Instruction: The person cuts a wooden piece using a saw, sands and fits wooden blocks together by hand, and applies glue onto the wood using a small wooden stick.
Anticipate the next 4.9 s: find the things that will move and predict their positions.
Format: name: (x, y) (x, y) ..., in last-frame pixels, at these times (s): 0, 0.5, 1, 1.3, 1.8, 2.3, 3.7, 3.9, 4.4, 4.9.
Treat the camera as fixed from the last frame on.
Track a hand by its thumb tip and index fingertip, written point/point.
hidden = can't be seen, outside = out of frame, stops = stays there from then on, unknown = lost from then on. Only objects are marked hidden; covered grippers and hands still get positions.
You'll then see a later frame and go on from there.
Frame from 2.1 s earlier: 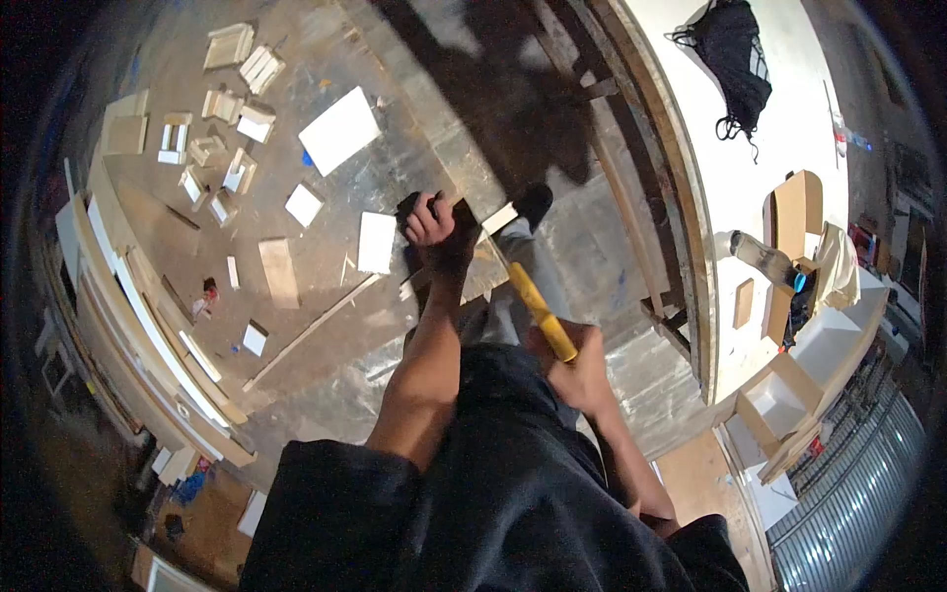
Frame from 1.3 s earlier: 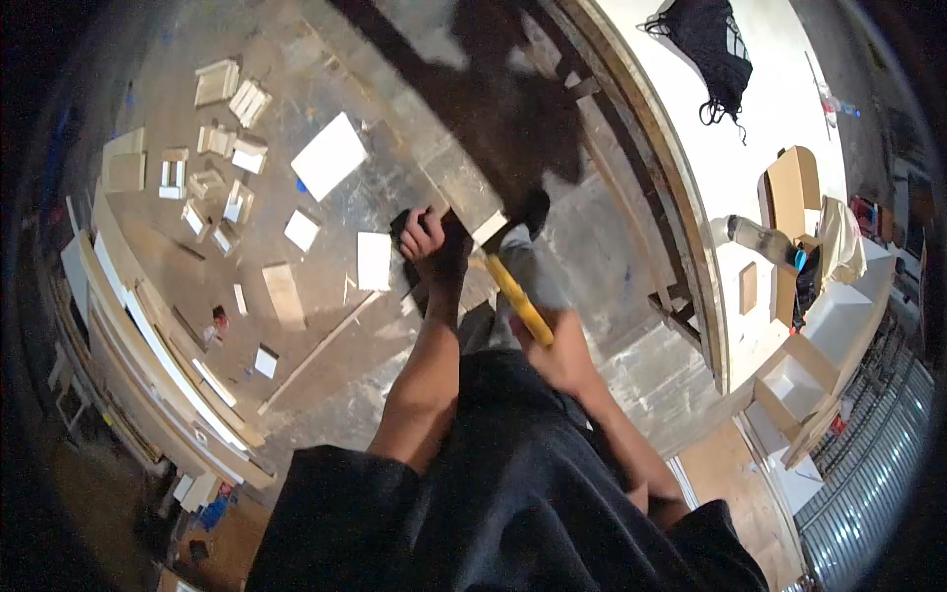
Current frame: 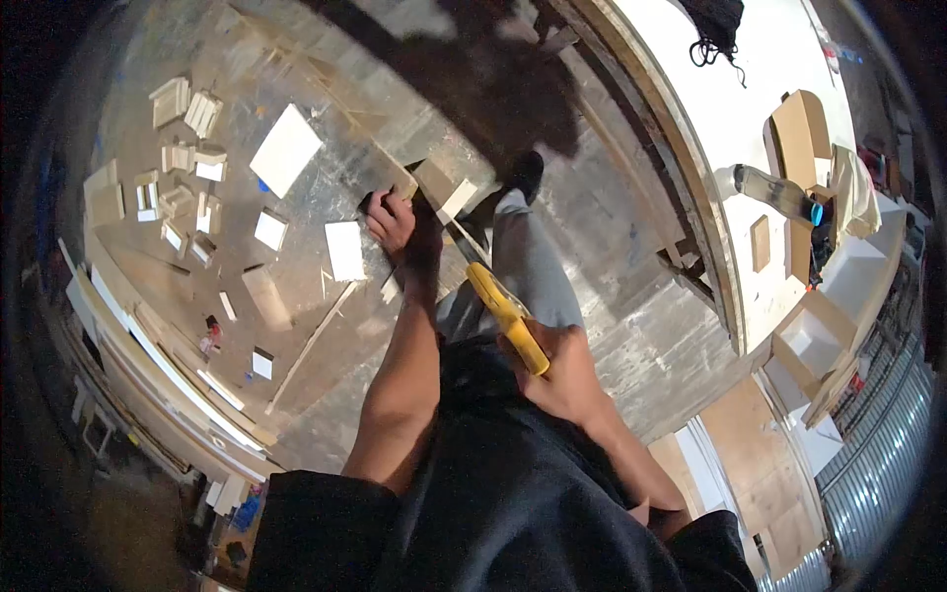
hand saw with yellow handle: (478, 274) (512, 223) (462, 249) (454, 253) (449, 251) (451, 249) (471, 262) (462, 267) (451, 274) (442, 255)
right hand: (517, 349)/(519, 340) (535, 305)/(539, 300) (492, 313)/(495, 313) (486, 317)/(494, 310) (480, 315)/(486, 313) (480, 316)/(485, 315) (512, 325)/(515, 324) (498, 335)/(505, 336) (476, 342)/(488, 344) (471, 316)/(484, 318)

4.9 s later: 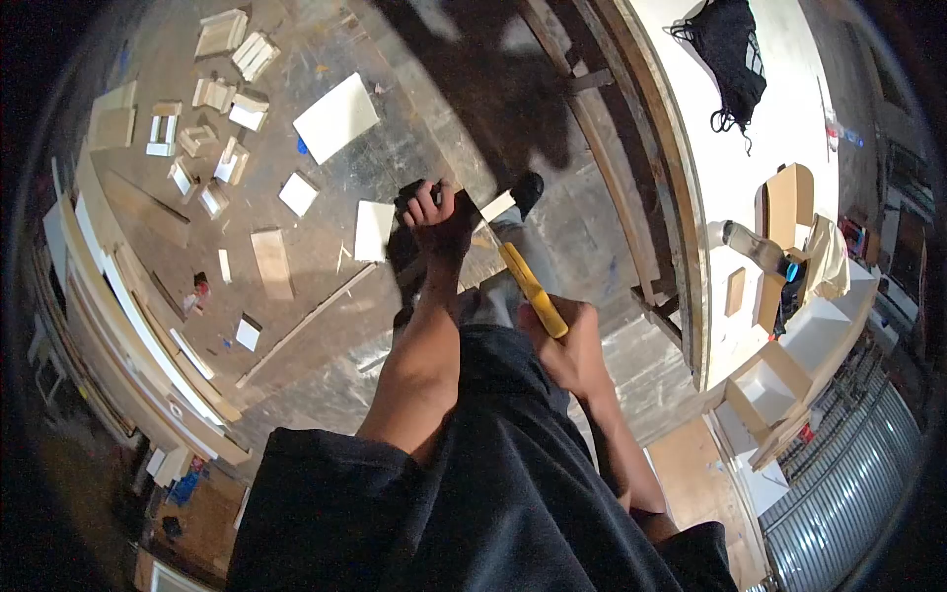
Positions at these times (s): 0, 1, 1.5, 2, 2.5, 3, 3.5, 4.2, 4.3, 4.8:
hand saw with yellow handle: (507, 252) (520, 251) (523, 262) (523, 261) (522, 257) (521, 266) (522, 265) (530, 273) (528, 264) (538, 274)
right hand: (528, 309)/(534, 314) (545, 314)/(547, 317) (544, 322)/(549, 327) (544, 328)/(543, 324) (540, 321)/(544, 324) (545, 339)/(546, 333) (543, 334)/(545, 330) (549, 335)/(552, 327) (551, 332)/(552, 325) (559, 344)/(557, 330)

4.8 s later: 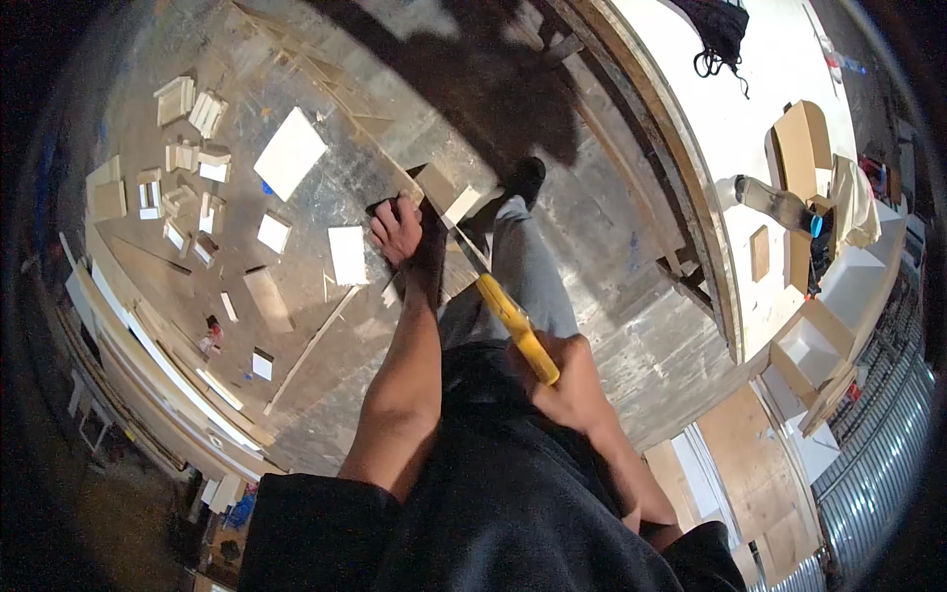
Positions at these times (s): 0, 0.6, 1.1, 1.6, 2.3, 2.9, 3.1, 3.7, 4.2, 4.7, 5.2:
hand saw with yellow handle: (485, 283) (502, 293) (484, 173) (442, 179) (485, 196) (488, 225) (494, 252) (409, 387) (369, 352) (330, 358) (329, 340)
narrow wooden strip: (454, 213) (451, 217) (448, 223) (447, 225) (439, 231) (395, 258) stops
short narrow wooden piece: hidden hidden hidden hidden (486, 220) (487, 268) (460, 290) (352, 350) (260, 334) stops
left hand: (413, 207)/(400, 194) (417, 213)/(405, 196) (412, 213)/(401, 195) (413, 212)/(400, 193) (411, 216)/(398, 198) (474, 297)/(471, 274) (444, 318)/(440, 298) (349, 369)/(341, 363) (255, 357)/(249, 355) (261, 386)/(236, 376) (266, 394)/(249, 391)
right hand: (517, 358)/(516, 341) (527, 376)/(536, 373) (472, 191)/(482, 201) (461, 189)/(467, 205) (495, 205)/(494, 216) (483, 276)/(498, 278) (505, 299)/(520, 309) (501, 413)/(531, 404) (475, 330)/(477, 337) (420, 393)/(407, 394) (418, 350)/(409, 360)

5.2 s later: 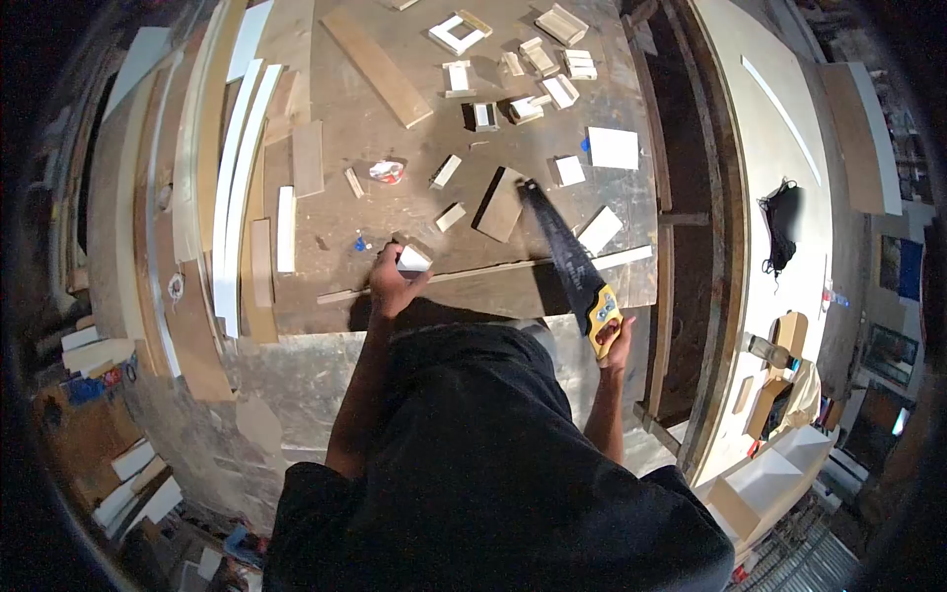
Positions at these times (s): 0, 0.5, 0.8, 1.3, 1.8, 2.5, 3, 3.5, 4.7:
hand saw with yellow handle: (574, 269) (489, 303) (470, 298) (458, 297) stops
square wooden block with white face: (413, 260) (312, 264) (350, 262) (365, 259) (321, 255) (363, 211) (399, 196) (419, 284) (328, 288)
rectangular wooden sanding block: (502, 203) (502, 203) (502, 203) (502, 203) (522, 179) (401, 260) (443, 249) (510, 264) (346, 282)
left hand: (427, 271)/(405, 251) (333, 261)/(305, 253) (336, 256)/(345, 240) (324, 255)/(350, 231) (254, 265)/(283, 213) (300, 241)/(323, 166) (348, 245)/(383, 157) (345, 308)/(371, 227) (306, 322)/(270, 258)
right hand: (636, 316)/(613, 324) (560, 282)/(558, 301) (542, 273)/(554, 274) (492, 205)/(547, 200) (525, 179)/(514, 177) (367, 330)/(377, 237) (431, 351)/(445, 230) (507, 324)/(503, 233) (308, 369)/(288, 286)

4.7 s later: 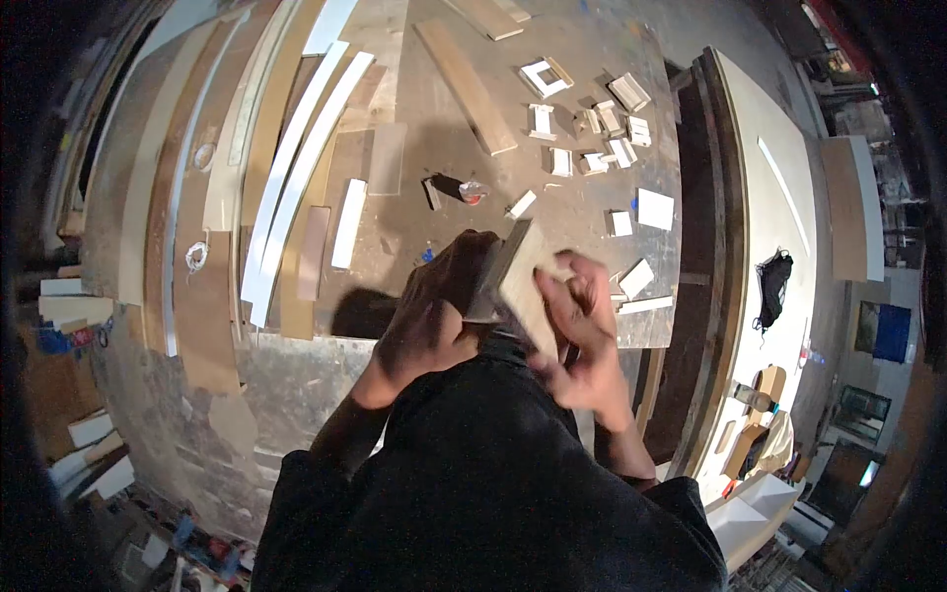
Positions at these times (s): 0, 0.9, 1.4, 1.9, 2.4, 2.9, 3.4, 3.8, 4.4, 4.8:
square wooden block with white face: (482, 289) (514, 343) (499, 337) (487, 367) (444, 351) (467, 365) (473, 362) (463, 362) (457, 374) (446, 363)
rectangular wooden sanding block: (527, 286) (550, 312) (583, 302) (525, 320) (555, 344) (511, 313) (519, 315) (551, 306) (539, 325) (505, 336)
left hand: (482, 317)/(487, 245) (515, 359)/(518, 306) (504, 374)/(529, 343) (498, 367)/(518, 346) (445, 363)/(472, 352) (483, 372)/(490, 360) (489, 365)/(492, 357) (471, 371)/(480, 367) (454, 396)/(456, 379) (454, 396)/(448, 370)
right hand: (524, 359)/(534, 276) (561, 380)/(567, 295) (584, 342)/(587, 287) (543, 364)/(521, 298) (555, 379)/(535, 333) (523, 370)/(517, 296) (518, 377)/(527, 303) (538, 355)/(554, 292) (522, 374)/(542, 314) (492, 390)/(502, 331)

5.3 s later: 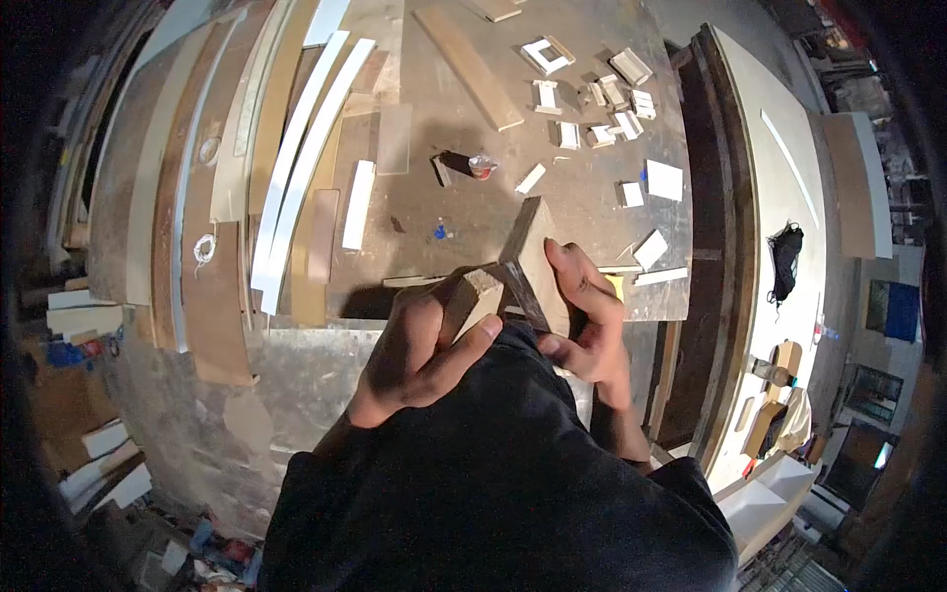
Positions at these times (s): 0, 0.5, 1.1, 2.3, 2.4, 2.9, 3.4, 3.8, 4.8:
square wooden block with white face: (472, 305) (479, 287) (471, 283) (479, 224) (486, 235) (456, 210) (460, 229) (471, 246) (479, 270)
rectangular wooden sanding block: (534, 266) (540, 255) (524, 273) (547, 265) (555, 248) (567, 251) (549, 280) (546, 231) (561, 234)
left hand: (492, 320)/(489, 300) (463, 273)/(502, 285) (453, 250)/(482, 239) (508, 218)/(472, 197) (519, 238)/(485, 209) (472, 213)/(433, 176) (490, 254)/(423, 188) (482, 257)/(465, 230) (478, 273)/(486, 253)
right hand: (532, 344)/(549, 248) (520, 318)/(550, 241) (510, 345)/(533, 253) (545, 293)/(552, 227) (551, 276)/(555, 216) (569, 282)/(570, 222) (542, 315)/(542, 255) (546, 310)/(558, 210) (551, 291)/(582, 211)

